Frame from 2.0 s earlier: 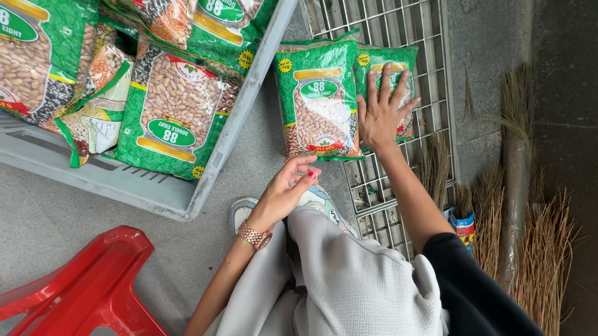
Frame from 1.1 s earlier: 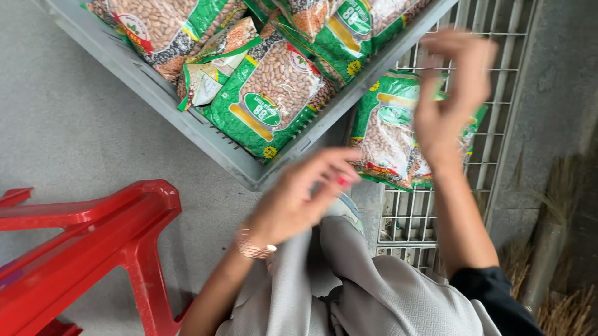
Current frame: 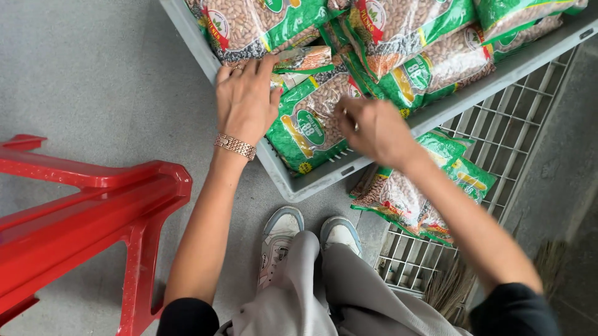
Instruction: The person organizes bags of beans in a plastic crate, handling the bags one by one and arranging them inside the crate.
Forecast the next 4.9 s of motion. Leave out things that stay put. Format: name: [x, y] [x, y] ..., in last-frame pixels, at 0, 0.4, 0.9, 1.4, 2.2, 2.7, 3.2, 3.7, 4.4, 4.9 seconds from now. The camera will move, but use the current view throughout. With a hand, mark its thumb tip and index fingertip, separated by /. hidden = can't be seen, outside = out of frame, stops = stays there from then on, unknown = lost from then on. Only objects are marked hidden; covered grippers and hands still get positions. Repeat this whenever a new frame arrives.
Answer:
green bag of beans: [318, 117] [318, 117] [318, 117] [325, 124] [318, 126] [339, 110] [335, 100] [343, 90] [332, 74] [366, 77]
left hand: [277, 89]/[274, 57] [262, 84]/[272, 56] [265, 77]/[277, 52] [262, 79]/[273, 52] [268, 73]/[276, 57] [322, 125]/[301, 84] [308, 123]/[310, 76] [315, 115]/[326, 74] [299, 97]/[289, 58] [309, 114]/[312, 95]
right hand: [339, 118]/[342, 116] [342, 95]/[319, 68] [344, 113]/[324, 68] [339, 110]/[330, 83] [359, 112]/[336, 98] [370, 81]/[360, 65] [553, 122]/[564, 99] [391, 138]/[392, 117] [400, 102]/[414, 71] [427, 73]/[388, 54]

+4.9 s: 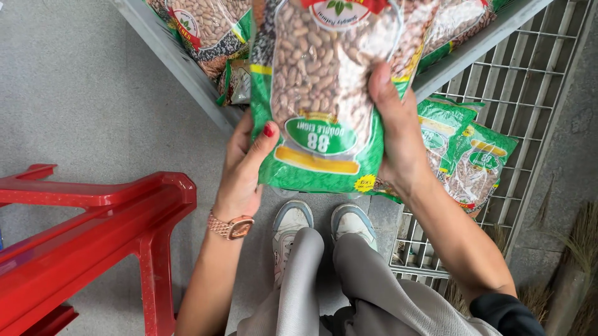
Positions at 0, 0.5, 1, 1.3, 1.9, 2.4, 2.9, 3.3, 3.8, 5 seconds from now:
green bag of beans: [332, 79] [347, 57] [295, 77] [266, 85] [321, 138] [315, 145] [335, 113] [318, 122] [373, 118] [505, 174]
left hand: [271, 130]/[278, 106] [336, 165]/[303, 116] [285, 144]/[242, 98] [243, 151]/[193, 97] [262, 84]/[279, 74] [212, 67]/[223, 116] [307, 154]/[286, 88] [306, 159]/[263, 77] [330, 141]/[308, 79] [334, 149]/[331, 124]
right hand: [385, 75]/[353, 51] [406, 59]/[367, 39] [402, 97]/[360, 75] [411, 86]/[395, 65] [369, 126]/[346, 81] [366, 117]/[349, 89] [395, 60]/[367, 56] [368, 100]/[343, 84] [395, 110]/[383, 82] [530, 172]/[523, 159]

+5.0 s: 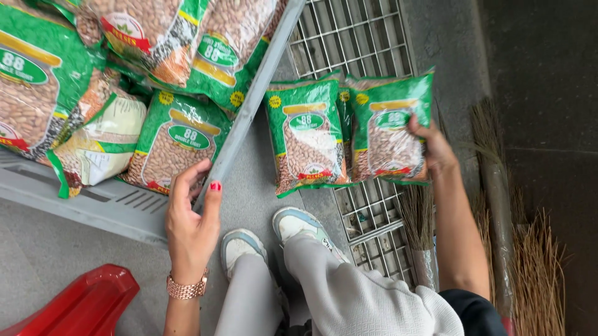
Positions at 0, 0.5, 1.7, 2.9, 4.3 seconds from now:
green bag of beans: [392, 129] [373, 130] [204, 232] stops
green bag of beans: [178, 145] [178, 145] [178, 145] [181, 169] [79, 103]
left hand: [216, 185]/[204, 164] [217, 185]/[208, 165] [213, 197]/[204, 178] [209, 197]/[202, 179] [199, 185]/[146, 166]
right hand: [410, 119]/[405, 108] [387, 113]/[383, 111] [194, 140]/[172, 137] [188, 174]/[163, 142] [88, 44]/[108, 65]

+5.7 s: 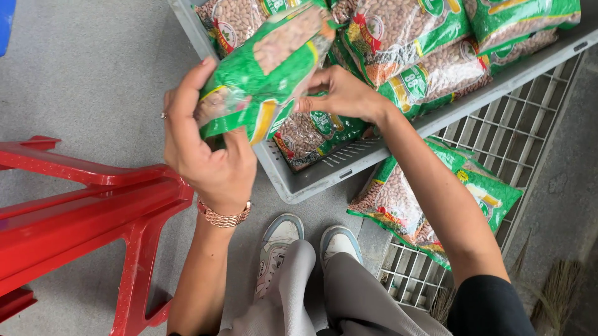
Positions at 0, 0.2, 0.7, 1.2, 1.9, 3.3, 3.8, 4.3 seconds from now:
green bag of beans: [266, 75] [254, 90] [248, 84] [273, 96] [319, 78] [340, 107] [368, 115] [351, 113]
left hand: [226, 102]/[206, 69] [218, 92]/[187, 72] [170, 71]/[177, 62] [202, 75]/[201, 72] [277, 110]/[226, 54] [395, 113]/[379, 70] [331, 130]/[326, 89] [329, 143]/[323, 107]
right hand: [297, 110]/[290, 98] [294, 117]/[286, 65] [316, 55]/[313, 35] [323, 82]/[328, 48] [381, 129]/[366, 100] [376, 156]/[368, 77] [419, 95]/[400, 81] [433, 87]/[380, 71]

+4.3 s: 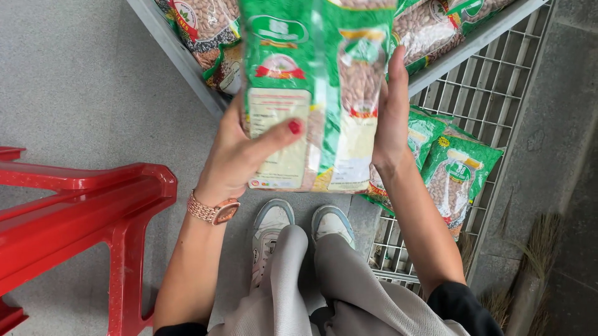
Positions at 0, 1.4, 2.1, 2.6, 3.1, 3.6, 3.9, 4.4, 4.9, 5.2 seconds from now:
green bag of beans: [316, 93] [317, 103] [338, 114] [397, 132] [407, 168] [454, 181] [443, 175] [454, 180] [451, 194] [447, 193]
left hand: [294, 129]/[287, 90] [293, 105]/[297, 92] [341, 131]/[332, 90] [328, 125]/[277, 82] [351, 137]/[331, 96] [335, 143]/[333, 121] [321, 143]/[321, 122] [315, 153]/[315, 134] [318, 155]/[315, 140] [319, 154]/[313, 142]
right hand: [404, 55]/[348, 43] [365, 141]/[404, 90] [341, 163]/[374, 121] [434, 188]/[418, 153] [428, 217]/[405, 197] [444, 216]/[441, 192] [420, 200]/[419, 185] [435, 201]/[435, 187] [422, 184]/[453, 164] [411, 185]/[445, 165]

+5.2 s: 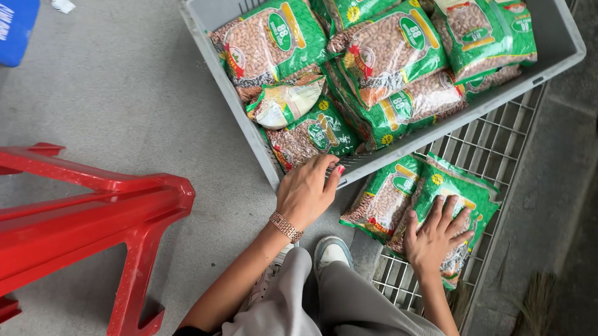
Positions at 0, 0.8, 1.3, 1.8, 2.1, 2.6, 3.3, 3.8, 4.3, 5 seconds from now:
green bag of beans: [268, 45] [268, 45] [268, 45] [258, 40] [257, 39] [274, 55] [361, 39] [371, 30] [367, 46] [358, 83]
left hand: [338, 170]/[333, 160] [342, 169]/[331, 167] [339, 165]/[330, 165] [339, 162]/[330, 165] [338, 161]/[330, 163] [336, 162]/[331, 162] [337, 162]/[332, 163] [342, 168]/[336, 171] [344, 176]/[340, 172] [283, 144]/[281, 122]
right hand: [414, 213]/[444, 197] [345, 85]/[344, 72] [320, 75]/[290, 19] [320, 54]/[294, 18] [318, 43]/[295, 17] [333, 18]/[314, 18] [441, 31]/[424, 4] [386, 32]/[409, 32] [387, 37]/[388, 33] [374, 70]/[378, 64]

